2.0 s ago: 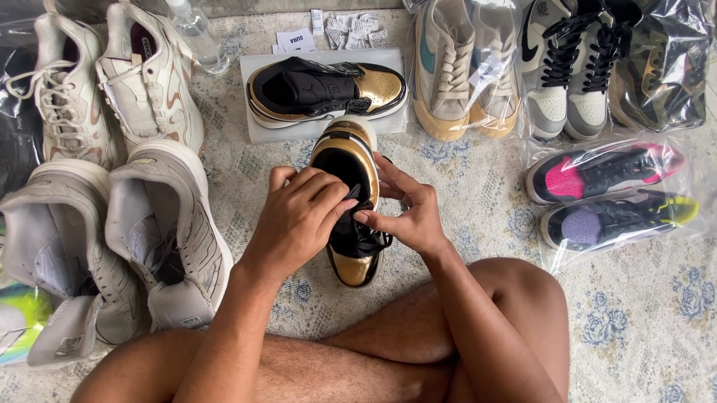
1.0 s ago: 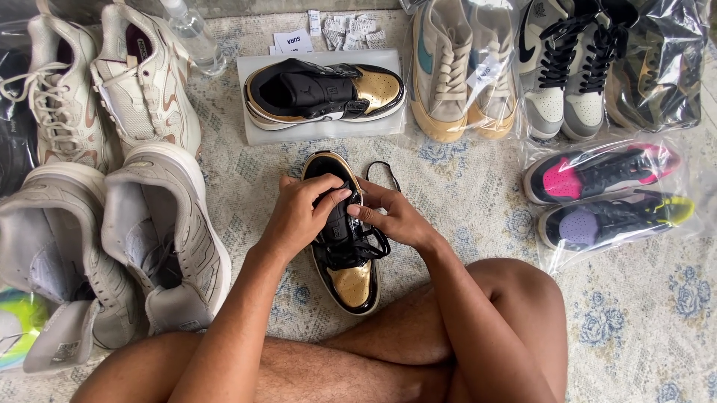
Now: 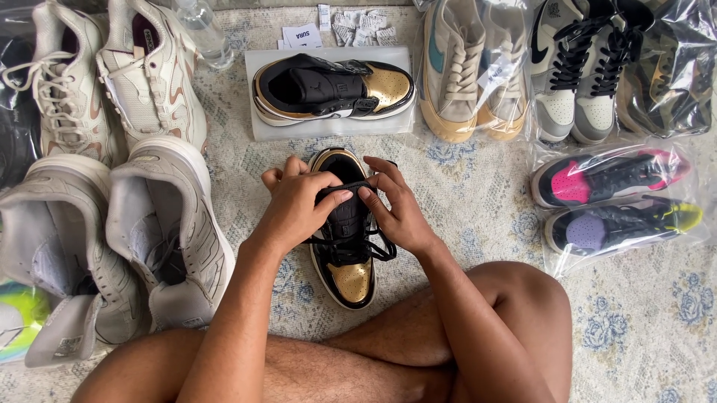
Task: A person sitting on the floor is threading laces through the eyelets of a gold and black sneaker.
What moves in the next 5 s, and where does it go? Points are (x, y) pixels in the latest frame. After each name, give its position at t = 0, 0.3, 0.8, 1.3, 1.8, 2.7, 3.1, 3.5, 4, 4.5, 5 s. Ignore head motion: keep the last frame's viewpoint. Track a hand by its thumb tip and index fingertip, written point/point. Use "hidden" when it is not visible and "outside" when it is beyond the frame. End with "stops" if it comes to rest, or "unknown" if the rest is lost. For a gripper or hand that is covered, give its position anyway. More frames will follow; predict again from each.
left hand: (345, 191)/(339, 190) (347, 192)/(335, 196) (351, 215)/(346, 209) (344, 234)/(343, 225) (341, 228)/(341, 220) (333, 225)/(330, 229) (323, 230)/(318, 231) (316, 221)/(313, 219) (302, 205)/(301, 201) (344, 232)/(347, 225) (347, 230)/(344, 224)
right hand: (361, 191)/(362, 194) (361, 189)/(362, 194) (380, 187)/(389, 183) (367, 240)/(371, 233) (359, 240)/(375, 227) (367, 261)/(370, 257) (379, 247)/(380, 255) (378, 232)/(396, 254) (376, 219)/(389, 247) (375, 231)/(375, 229) (368, 234)/(372, 232)

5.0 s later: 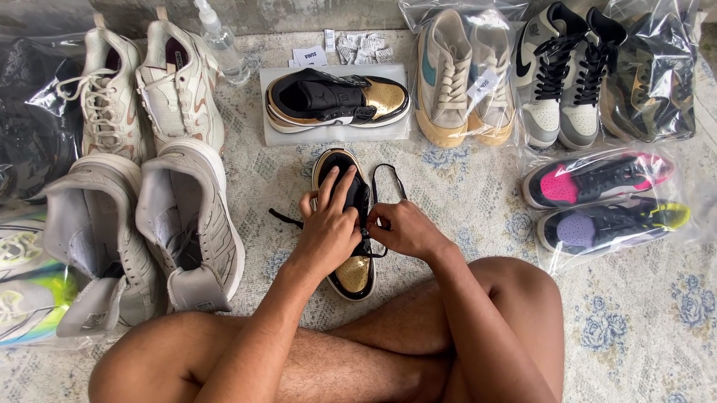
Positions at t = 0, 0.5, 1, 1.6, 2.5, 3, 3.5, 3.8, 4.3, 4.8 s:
left hand: (353, 228)/(350, 223) (350, 232)/(345, 233) (331, 233)/(331, 232) (354, 231)/(353, 226) (356, 228)/(354, 224) (354, 228)/(352, 225) (355, 226)/(352, 227) (355, 229)/(352, 231) (355, 228)/(358, 232) (344, 226)/(344, 233)
right hand: (371, 230)/(375, 228) (366, 223)/(383, 237) (367, 212)/(372, 224) (365, 215)/(367, 195) (369, 227)/(376, 229) (375, 228)/(366, 232) (369, 227)/(366, 236) (372, 225)/(373, 235) (368, 214)/(372, 215) (363, 215)/(370, 215)

